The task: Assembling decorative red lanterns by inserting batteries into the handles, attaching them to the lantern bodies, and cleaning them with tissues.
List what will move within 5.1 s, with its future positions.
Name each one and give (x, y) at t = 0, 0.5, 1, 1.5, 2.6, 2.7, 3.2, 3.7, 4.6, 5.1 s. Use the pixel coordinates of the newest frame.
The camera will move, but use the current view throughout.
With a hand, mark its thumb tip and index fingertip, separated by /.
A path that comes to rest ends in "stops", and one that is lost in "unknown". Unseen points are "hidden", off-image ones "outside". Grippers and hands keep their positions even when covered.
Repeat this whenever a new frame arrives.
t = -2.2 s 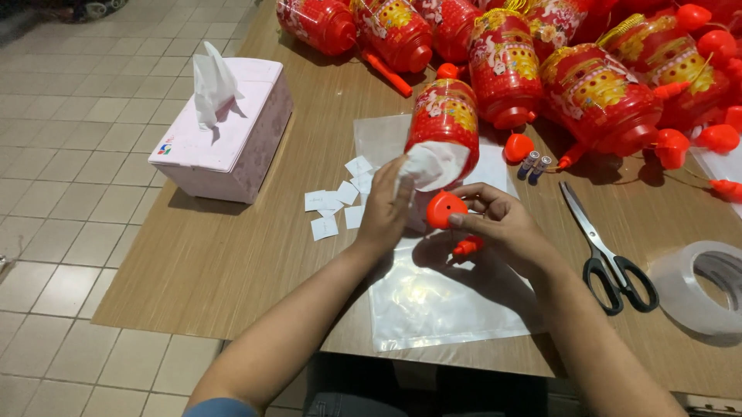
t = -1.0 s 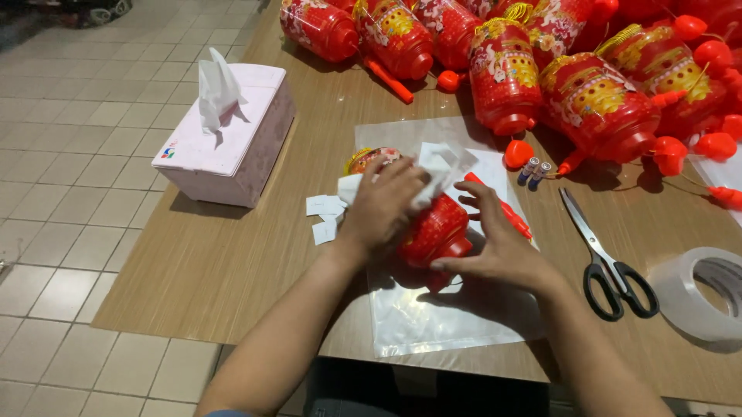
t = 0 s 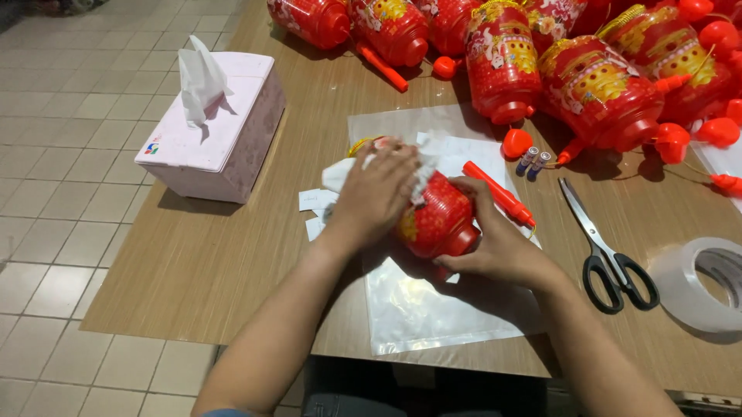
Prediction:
red decorated lantern with handle: (427, 208) (425, 203) (409, 178) (425, 209) (418, 205) (410, 208) (420, 204) (413, 176) (422, 213) (411, 176)
crumpled white tissue: (394, 168) (415, 171) (436, 193) (389, 160) (386, 160) (377, 145) (399, 168) (445, 199) (401, 167) (449, 203)
left hand: (417, 180)/(422, 159) (428, 188)/(431, 167) (454, 217)/(463, 188) (410, 174)/(412, 162) (402, 173)/(409, 156) (384, 162)/(392, 146) (416, 181)/(421, 163) (460, 228)/(478, 197) (413, 183)/(423, 163) (460, 225)/(475, 197)
right hand: (439, 265)/(452, 181) (436, 262)/(454, 189) (437, 266)/(467, 187) (431, 262)/(455, 188) (429, 274)/(445, 194) (424, 277)/(433, 198) (427, 269)/(458, 180) (437, 260)/(468, 177) (430, 278)/(445, 188) (440, 267)/(461, 194)

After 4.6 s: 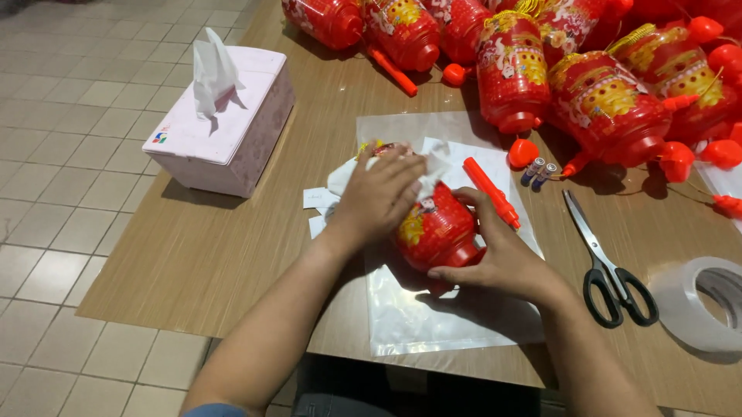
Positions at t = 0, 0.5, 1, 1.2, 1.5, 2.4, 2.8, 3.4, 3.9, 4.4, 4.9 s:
red decorated lantern with handle: (427, 218) (417, 180) (432, 218) (419, 180) (422, 215) (422, 215) (422, 196) (425, 199) (434, 219) (421, 218) (431, 209)
crumpled white tissue: (408, 170) (454, 209) (409, 169) (449, 209) (394, 152) (390, 146) (445, 199) (439, 200) (409, 172) (393, 151) (440, 185)
left hand: (420, 187)/(430, 168) (464, 232)/(481, 204) (422, 182)/(430, 165) (459, 228)/(476, 203) (399, 168)/(405, 151) (391, 163)/(397, 148) (454, 221)/(473, 193) (457, 224)/(462, 203) (422, 189)/(430, 175) (392, 166)/(399, 155) (438, 205)/(455, 180)
right hand: (432, 282)/(451, 193) (441, 273)/(466, 200) (432, 274)/(459, 192) (441, 270)/(466, 198) (433, 284)/(461, 192) (432, 288)/(459, 198) (444, 277)/(474, 194) (435, 281)/(466, 189) (438, 287)/(457, 197) (433, 285)/(454, 199) (438, 274)/(472, 192)

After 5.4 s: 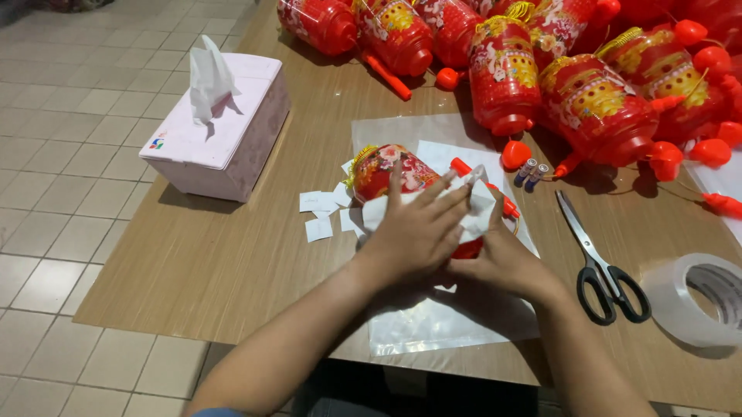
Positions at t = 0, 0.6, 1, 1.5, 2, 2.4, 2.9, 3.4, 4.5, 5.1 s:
red decorated lantern with handle: (408, 191) (406, 214) (412, 212) (430, 224) (416, 221) (410, 201) (423, 223) (428, 225) (412, 219) (413, 229)
crumpled white tissue: (446, 208) (389, 161) (403, 164) (434, 188) (399, 151) (428, 220) (396, 161) (424, 184) (389, 153) (393, 162)
left hand: (460, 227)/(476, 200) (393, 175)/(402, 159) (402, 179)/(411, 164) (430, 206)/(446, 188) (393, 176)/(402, 160) (461, 237)/(472, 217) (397, 178)/(405, 165) (423, 201)/(433, 188) (387, 170)/(396, 154) (388, 177)/(398, 169)
right hand: (441, 272)/(473, 196) (426, 279)/(440, 212) (436, 278)/(444, 212) (427, 270)/(466, 193) (420, 292)/(457, 191) (427, 282)/(463, 184) (427, 271)/(457, 195) (424, 288)/(462, 192) (417, 281)/(451, 187) (427, 292)/(447, 199)

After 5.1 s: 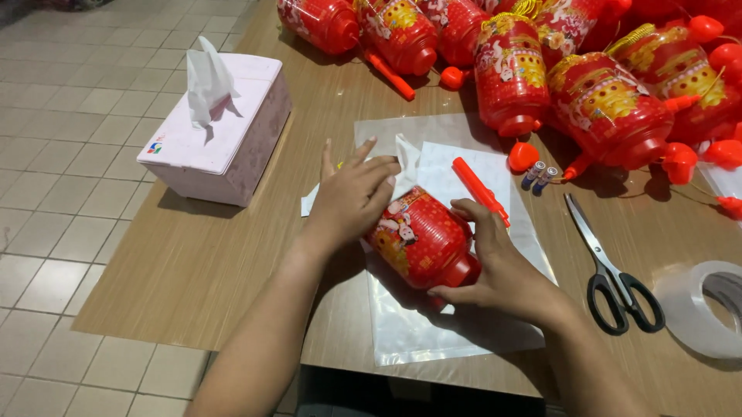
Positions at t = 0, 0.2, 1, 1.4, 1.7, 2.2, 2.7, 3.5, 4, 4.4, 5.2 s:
red decorated lantern with handle: (417, 234) (421, 231) (424, 225) (422, 219) (426, 218) (456, 222) (455, 209) (452, 188) (452, 198) stops
crumpled white tissue: (397, 164) (402, 172) (418, 186) (412, 167) (391, 145) (397, 166) (367, 201) (373, 136) (390, 128) (373, 148) (377, 142)
left hand: (391, 180)/(402, 172) (403, 187)/(410, 175) (429, 199)/(437, 182) (414, 187)/(421, 169) (384, 163)/(391, 154) (398, 177)/(406, 172) (390, 163)/(407, 170) (371, 165)/(378, 150) (377, 151)/(392, 135) (390, 156)/(390, 147) (388, 153)/(394, 146)
right hand: (431, 299)/(452, 203) (427, 303)/(450, 204) (434, 286)/(452, 203) (435, 280)/(451, 204) (453, 282)/(466, 199) (475, 283)/(482, 192) (482, 258)/(488, 178) (459, 244)/(493, 164) (471, 251)/(489, 170) stops

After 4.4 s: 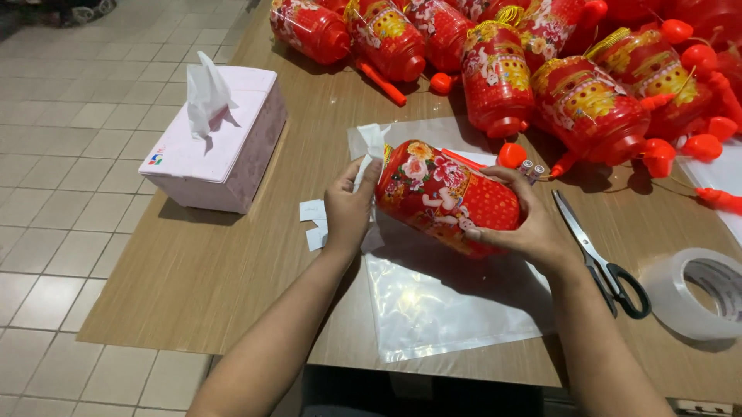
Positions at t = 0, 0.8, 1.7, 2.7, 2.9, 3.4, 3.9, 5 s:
red decorated lantern with handle: (448, 198) (448, 195) (470, 165) (415, 186) (397, 182) (402, 190) (431, 216) (623, 224)
crumpled white tissue: (370, 153) (373, 147) (311, 177) (304, 155) stops
left hand: (387, 160)/(386, 152) (385, 157)/(390, 151) (287, 126)/(299, 169) (410, 173)/(378, 167) (385, 162)/(377, 159) (380, 172)/(398, 174) (419, 200)/(420, 192) (430, 288)/(448, 278)
right hand: (466, 244)/(484, 171) (466, 245)/(485, 169) (477, 202)/(517, 151) (434, 222)/(458, 176) (452, 203)/(449, 180) (457, 209)/(456, 189) (438, 251)/(470, 211) (724, 311)/(640, 215)

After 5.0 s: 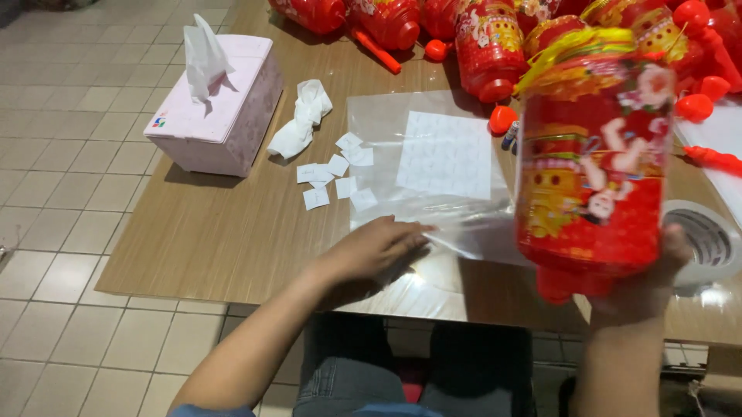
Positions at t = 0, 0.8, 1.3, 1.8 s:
red decorated lantern with handle: (594, 164) (679, 151) (665, 176) (567, 180)
clear plastic bag: (435, 203) (415, 161) (446, 213) (430, 198)
left hand: (419, 240)/(438, 233) outside (405, 63)/(384, 40) (437, 307)/(463, 245)
right hand: (673, 231)/(614, 159) outside/(734, 152) outside/(686, 184) (629, 226)/(583, 190)

